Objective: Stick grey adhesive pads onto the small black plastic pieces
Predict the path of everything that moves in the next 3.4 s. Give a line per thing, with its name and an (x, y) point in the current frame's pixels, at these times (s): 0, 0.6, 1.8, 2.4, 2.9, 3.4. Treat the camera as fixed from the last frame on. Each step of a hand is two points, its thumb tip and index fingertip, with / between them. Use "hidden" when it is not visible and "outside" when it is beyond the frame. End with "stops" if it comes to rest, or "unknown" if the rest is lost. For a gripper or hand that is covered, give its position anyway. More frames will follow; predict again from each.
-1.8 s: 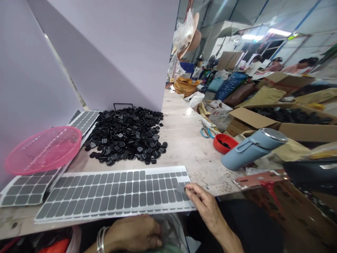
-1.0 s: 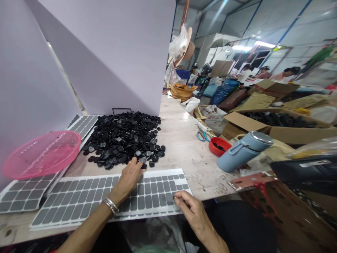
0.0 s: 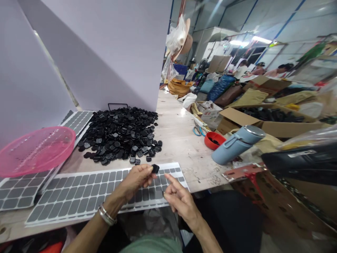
grey adhesive pad: (159, 193) (167, 191) (161, 187) hidden hidden hidden
small black plastic piece: (155, 169) (157, 184) (161, 188) hidden hidden hidden
left hand: (153, 166)/(154, 173) (164, 190)/(162, 181) (167, 195)/(166, 185) (155, 173)/(154, 174) (169, 191)/(174, 197) (169, 192)/(173, 199)
right hand: (166, 192)/(163, 174) (174, 192)/(168, 181) (172, 191)/(165, 188) (184, 188)/(178, 186) (176, 174)/(175, 176) (174, 174)/(174, 177)

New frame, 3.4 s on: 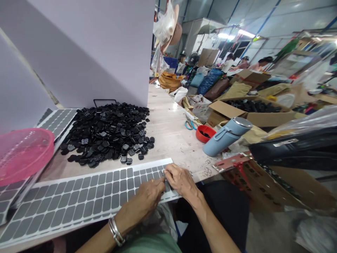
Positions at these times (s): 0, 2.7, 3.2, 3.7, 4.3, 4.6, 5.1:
grey adhesive pad: hidden hidden hidden (167, 185) (157, 184) stops

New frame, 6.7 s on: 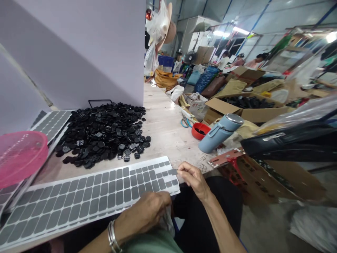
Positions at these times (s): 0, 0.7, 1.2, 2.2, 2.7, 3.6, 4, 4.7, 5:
grey adhesive pad: (173, 172) (162, 182) (155, 188) (155, 181) (149, 184) hidden hidden hidden hidden
small black plastic piece: hidden (127, 158) (137, 168) (146, 180) (148, 185) (152, 188) (142, 178) hidden hidden
left hand: (165, 211)/(170, 217) (129, 167)/(130, 168) (139, 172)/(136, 173) (151, 186)/(151, 173) (151, 193)/(155, 180) (153, 186)/(156, 184) (144, 179)/(147, 178) (149, 189)/(157, 194) (149, 195)/(153, 201)
right hand: (178, 170)/(182, 177) (168, 181)/(168, 185) (161, 189)/(155, 182) (164, 183)/(159, 176) (160, 186)/(154, 182) (158, 189)/(151, 187) (171, 174)/(167, 174) (158, 171)/(157, 173) (159, 168)/(164, 173)

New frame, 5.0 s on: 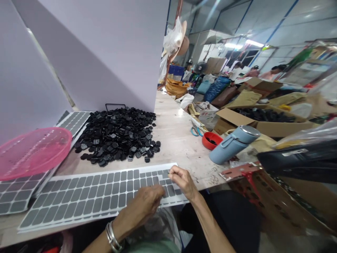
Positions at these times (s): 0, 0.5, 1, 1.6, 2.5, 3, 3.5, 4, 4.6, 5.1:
grey adhesive pad: (165, 174) (166, 181) (162, 185) (159, 190) (158, 185) (154, 185) (154, 185) hidden hidden hidden
small black plastic piece: hidden hidden hidden (129, 163) (152, 185) (154, 186) (154, 186) hidden hidden hidden
left hand: (160, 199)/(164, 206) (146, 199)/(148, 197) (95, 160)/(99, 156) (130, 167)/(131, 157) (160, 191)/(157, 180) (161, 192)/(158, 182) (162, 191)/(157, 182) (159, 183)/(157, 183) (168, 201)/(172, 203) (165, 208)/(174, 214)
right hand: (170, 173)/(175, 179) (171, 180)/(172, 185) (167, 185)/(168, 189) (166, 187)/(161, 181) (165, 187)/(161, 181) (164, 187)/(158, 184) (164, 188)/(158, 186) (173, 190)/(168, 191) (186, 188)/(183, 189) (180, 187)/(178, 191)

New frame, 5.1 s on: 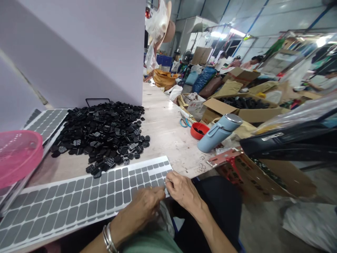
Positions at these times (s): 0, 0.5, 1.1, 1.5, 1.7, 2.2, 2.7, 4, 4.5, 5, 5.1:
small black plastic piece: hidden (155, 191) (151, 223) hidden hidden hidden hidden hidden hidden hidden hidden
grey adhesive pad: hidden (168, 176) (167, 186) (162, 190) (159, 193) (155, 191) (138, 210) (143, 188) (144, 190) hidden hidden
small black plastic piece: hidden hidden hidden hidden hidden (108, 163) (143, 182) (143, 189) (144, 191) hidden hidden
left hand: (156, 203)/(164, 208) (160, 196)/(161, 194) (148, 233)/(156, 219) (131, 234)/(132, 235) (103, 176)/(106, 176) (105, 163)/(107, 164) (141, 188)/(142, 183) (148, 195)/(145, 183) (150, 196)/(145, 185) (136, 180)/(133, 181) (133, 178)/(130, 179)
right hand: (170, 180)/(169, 184) (173, 174)/(177, 182) (173, 186)/(173, 191) (167, 190)/(167, 195) (165, 190)/(164, 195) (161, 189)/(158, 188) (146, 203)/(140, 183) (154, 190)/(148, 186) (155, 192)/(149, 189) (167, 192)/(160, 191) (174, 188)/(168, 187)

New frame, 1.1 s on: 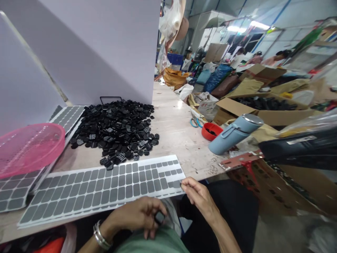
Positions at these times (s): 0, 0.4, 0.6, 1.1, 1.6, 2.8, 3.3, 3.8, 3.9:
grey adhesive pad: (176, 184) (171, 188) (168, 190) (164, 188) (148, 203) (153, 183) (154, 185) hidden hidden
small black plastic piece: hidden hidden hidden (121, 157) (153, 177) (153, 184) (154, 186) hidden hidden
left hand: (157, 226)/(165, 215) (141, 224)/(142, 226) (116, 169)/(118, 169) (118, 156)/(120, 157) (152, 182)/(152, 178) (159, 190)/(154, 178) (160, 192)/(155, 181) (147, 175)/(143, 176) (144, 173)/(141, 174)
right hand: (183, 184)/(183, 190) (177, 188)/(176, 193) (175, 188)/(174, 192) (170, 186)/(167, 185) (156, 198)/(150, 178) (164, 186)/(158, 182) (165, 189)/(158, 185) (176, 190)/(169, 188) (183, 187)/(177, 185)

